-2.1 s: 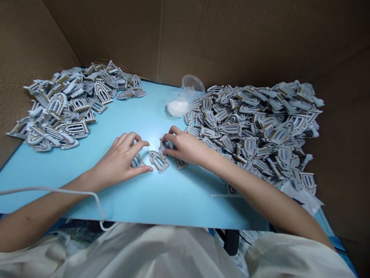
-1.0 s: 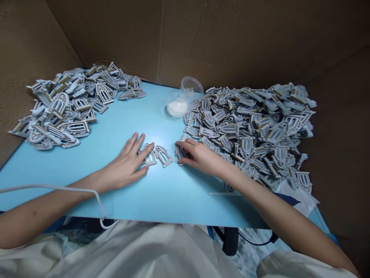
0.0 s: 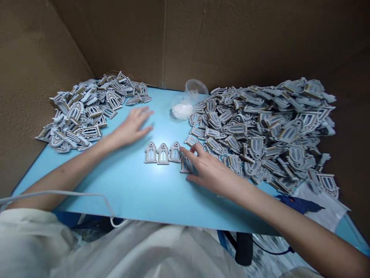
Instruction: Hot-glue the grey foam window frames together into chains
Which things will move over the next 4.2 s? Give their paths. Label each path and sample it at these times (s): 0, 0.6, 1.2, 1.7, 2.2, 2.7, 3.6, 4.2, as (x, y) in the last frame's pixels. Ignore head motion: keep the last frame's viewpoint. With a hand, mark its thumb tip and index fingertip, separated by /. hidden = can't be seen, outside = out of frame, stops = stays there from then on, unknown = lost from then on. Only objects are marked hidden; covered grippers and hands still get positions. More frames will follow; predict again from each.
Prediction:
grey foam window frame: hidden (131, 127) (139, 157) stops
small stack of translucent white paper inserts: hidden hidden hidden hidden hidden (183, 101) (180, 105) (186, 92)
left hand: (152, 129)/(153, 115) (133, 128)/(133, 126) (143, 167)/(152, 144) (136, 137)/(140, 129) (137, 138)/(141, 132) (159, 119)/(162, 114) (165, 100)/(166, 98) (169, 100)/(170, 98)
right hand: (189, 174)/(180, 150) (190, 165)/(185, 151) (185, 167)/(184, 152) (188, 100)/(182, 103) (180, 104)/(177, 105) (182, 95)/(180, 98) (179, 103)/(179, 105) (188, 89)/(189, 96)

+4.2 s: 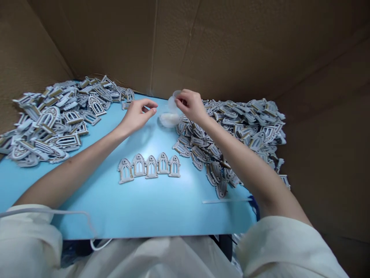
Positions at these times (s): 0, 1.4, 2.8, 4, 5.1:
small stack of translucent white paper inserts: (173, 103) (175, 165) (154, 164) hidden (141, 165)
left hand: (157, 110)/(158, 108) (161, 183)/(168, 188) (165, 164)/(159, 171) (160, 183)/(160, 182) (147, 161)/(134, 171)
right hand: (175, 101)/(175, 107) (178, 163)/(177, 166) (162, 160)/(166, 161) (166, 162)/(161, 161) (160, 161)/(149, 162)

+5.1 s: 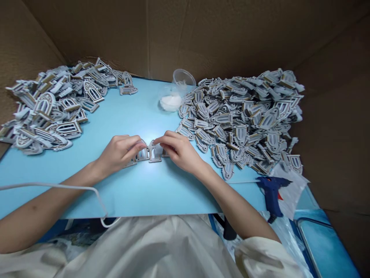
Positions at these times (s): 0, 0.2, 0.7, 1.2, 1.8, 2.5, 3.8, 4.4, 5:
small stack of translucent white paper inserts: (143, 148) (141, 149) (139, 148) (136, 148) (146, 146) (135, 137) (130, 137) (115, 133) (120, 134)
left hand: (149, 143)/(137, 155) (145, 144)/(138, 155) (152, 173)/(149, 170) (142, 142)/(136, 156) (149, 148)/(145, 160) (135, 135)/(135, 145) (137, 134)/(136, 145) (124, 115)/(123, 131) (128, 120)/(127, 135)
right hand: (163, 143)/(152, 145) (159, 148)/(146, 150) (158, 149)/(148, 151) (153, 153)/(149, 143) (146, 140)/(150, 141) (142, 150)/(136, 150) (132, 130)/(138, 133) (131, 150)/(128, 148) (129, 152)/(123, 154)

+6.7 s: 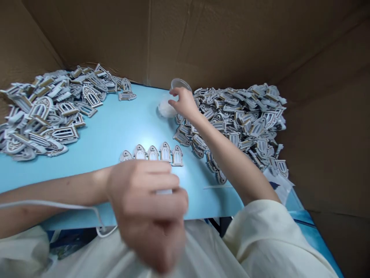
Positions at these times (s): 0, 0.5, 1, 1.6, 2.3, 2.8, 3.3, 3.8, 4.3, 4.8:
grey foam window frame: (177, 157) (177, 157) (177, 157) (177, 157) (169, 153) stops
blue hot glue gun: (272, 186) (272, 186) (265, 191) (304, 189) (192, 156) (186, 156) stops
left hand: (177, 210)/(166, 220) (203, 219)/(208, 226) (197, 160)/(189, 157) (178, 165)/(178, 151) (168, 164)/(163, 144) (168, 160)/(163, 145) stops
right hand: (173, 101)/(168, 95) (260, 166)/(259, 174) (259, 193)/(262, 196) (277, 188)/(274, 185) (187, 161)/(194, 166) (183, 162)/(191, 169) (181, 162)/(188, 170) (181, 163)/(191, 170) stops

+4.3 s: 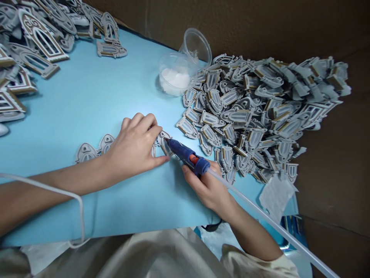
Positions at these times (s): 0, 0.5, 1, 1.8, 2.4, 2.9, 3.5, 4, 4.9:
grey foam window frame: (165, 144) (165, 143) (165, 143) (167, 149) (170, 152) (173, 156) (173, 153) (183, 151) (186, 155)
blue hot glue gun: (189, 158) (189, 157) (189, 157) (358, 119) (357, 129) (360, 135) (355, 135) (356, 136) (338, 150)
left hand: (165, 154)/(159, 136) (166, 155)/(160, 136) (166, 154)/(160, 137) (161, 160)/(161, 140) (165, 137)/(160, 144) (167, 138)/(161, 147) (171, 140)/(161, 141) (175, 132)/(164, 141) unknown
right hand: (183, 164)/(199, 178) (183, 164)/(198, 178) (182, 164)/(197, 177) (353, 129)/(329, 140) (325, 136)/(311, 142) (327, 139)/(306, 142) (319, 138)/(301, 141) (320, 139)/(299, 138) (311, 151)/(280, 146)

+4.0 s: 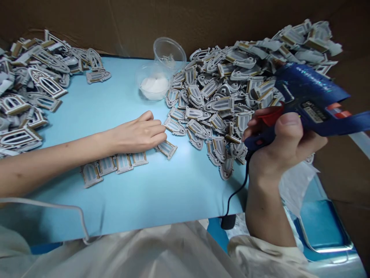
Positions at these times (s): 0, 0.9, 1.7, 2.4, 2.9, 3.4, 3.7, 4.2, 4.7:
grey foam window frame: (166, 148) (163, 151) (164, 151) (161, 151) (156, 151) (155, 148) stops
blue hot glue gun: (308, 100) (288, 119) (259, 124) (246, 128) (187, 152) (177, 154) stops
right hand: (281, 111)/(267, 115) (263, 125)/(248, 126) (238, 134)/(225, 131) (227, 141)/(214, 137) (182, 160)/(192, 170) (173, 161)/(184, 168) stops

